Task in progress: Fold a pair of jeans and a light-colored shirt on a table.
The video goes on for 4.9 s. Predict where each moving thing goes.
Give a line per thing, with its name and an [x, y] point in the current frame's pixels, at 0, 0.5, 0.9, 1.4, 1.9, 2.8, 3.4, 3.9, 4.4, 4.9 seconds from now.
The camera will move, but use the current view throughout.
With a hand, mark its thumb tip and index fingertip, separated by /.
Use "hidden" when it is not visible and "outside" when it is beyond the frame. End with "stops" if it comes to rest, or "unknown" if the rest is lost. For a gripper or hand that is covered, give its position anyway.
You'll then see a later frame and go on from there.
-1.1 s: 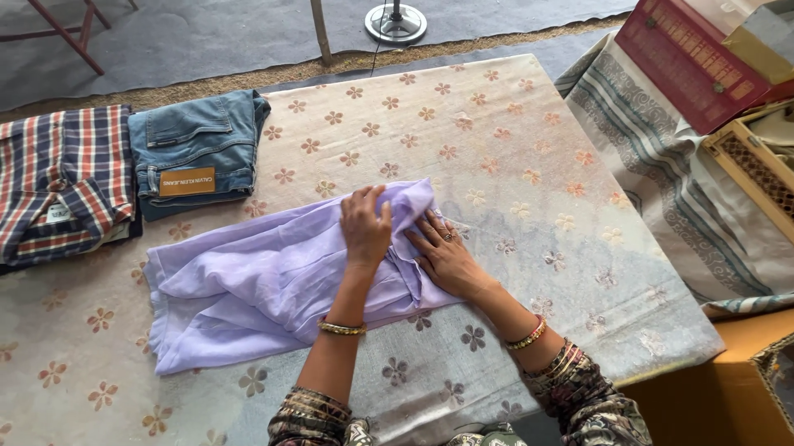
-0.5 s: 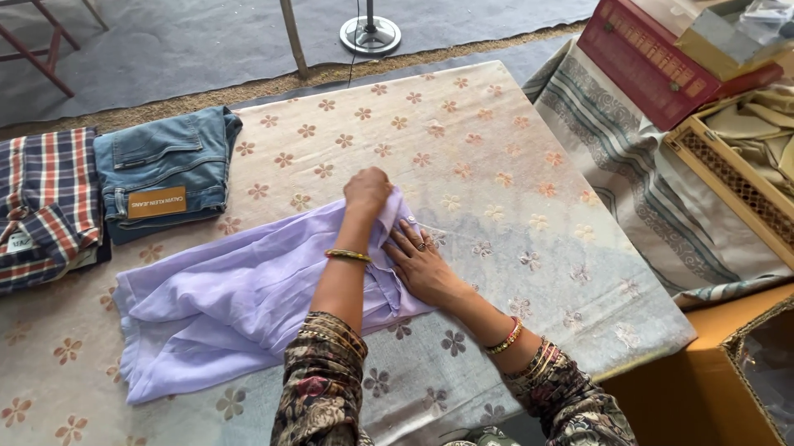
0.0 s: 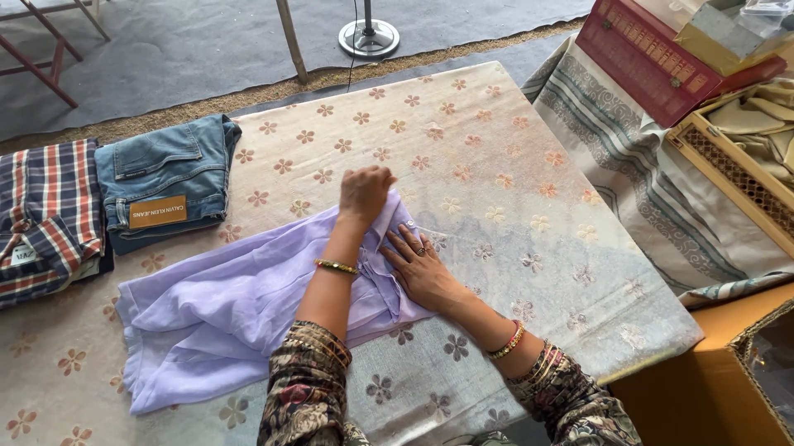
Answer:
lavender button-up shirt: [275, 301] [272, 302] [274, 298] [277, 298] [282, 296] [252, 315] [231, 327] [214, 329] [184, 347] [177, 337]
left hand: [396, 179]/[388, 182] [393, 180]/[390, 183] [390, 182]/[394, 184] [383, 272]/[371, 232] [383, 279]/[369, 231] [287, 288]/[275, 266] [269, 303]/[259, 268] [166, 343]/[158, 305] [105, 415]/[93, 396] [156, 441]/[151, 435]
right hand: [392, 272]/[383, 246] [393, 271]/[382, 245] [397, 268]/[381, 244] [382, 303]/[376, 249] [396, 251]/[402, 213] [291, 302]/[274, 256] [277, 332]/[252, 297] [195, 379]/[168, 340] [176, 413]/[146, 375] [167, 384]/[148, 377]

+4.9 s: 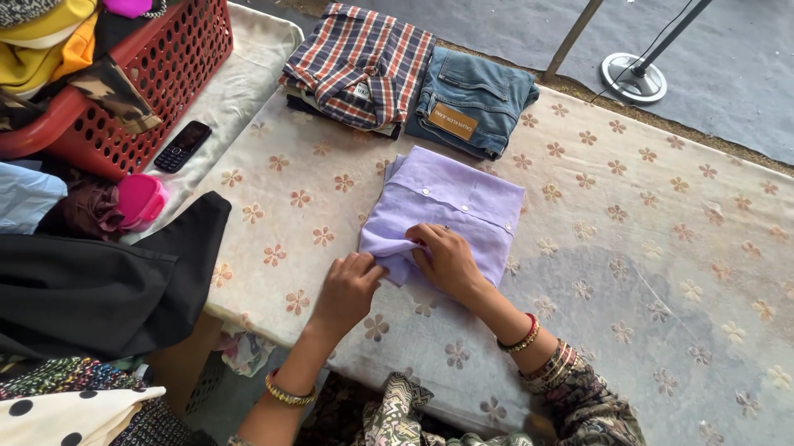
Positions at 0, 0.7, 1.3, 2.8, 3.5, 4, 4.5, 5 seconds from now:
lavender button-up shirt: [444, 223] [448, 221] [443, 229] [554, 195] [542, 267] [530, 269] [536, 263] [534, 263]
left hand: [381, 280]/[382, 273] [405, 289]/[404, 263] [384, 254]/[360, 233] [492, 148]/[493, 135] [495, 247]/[508, 251] [521, 258]/[526, 228] [474, 236]/[458, 218] [487, 262]/[469, 242]
right hand: [414, 249]/[409, 235] [416, 255]/[408, 244] [409, 226]/[403, 214] [651, 187]/[663, 173] [599, 289]/[596, 272] [555, 265]/[563, 235] [599, 284]/[617, 260] [581, 293]/[599, 258]

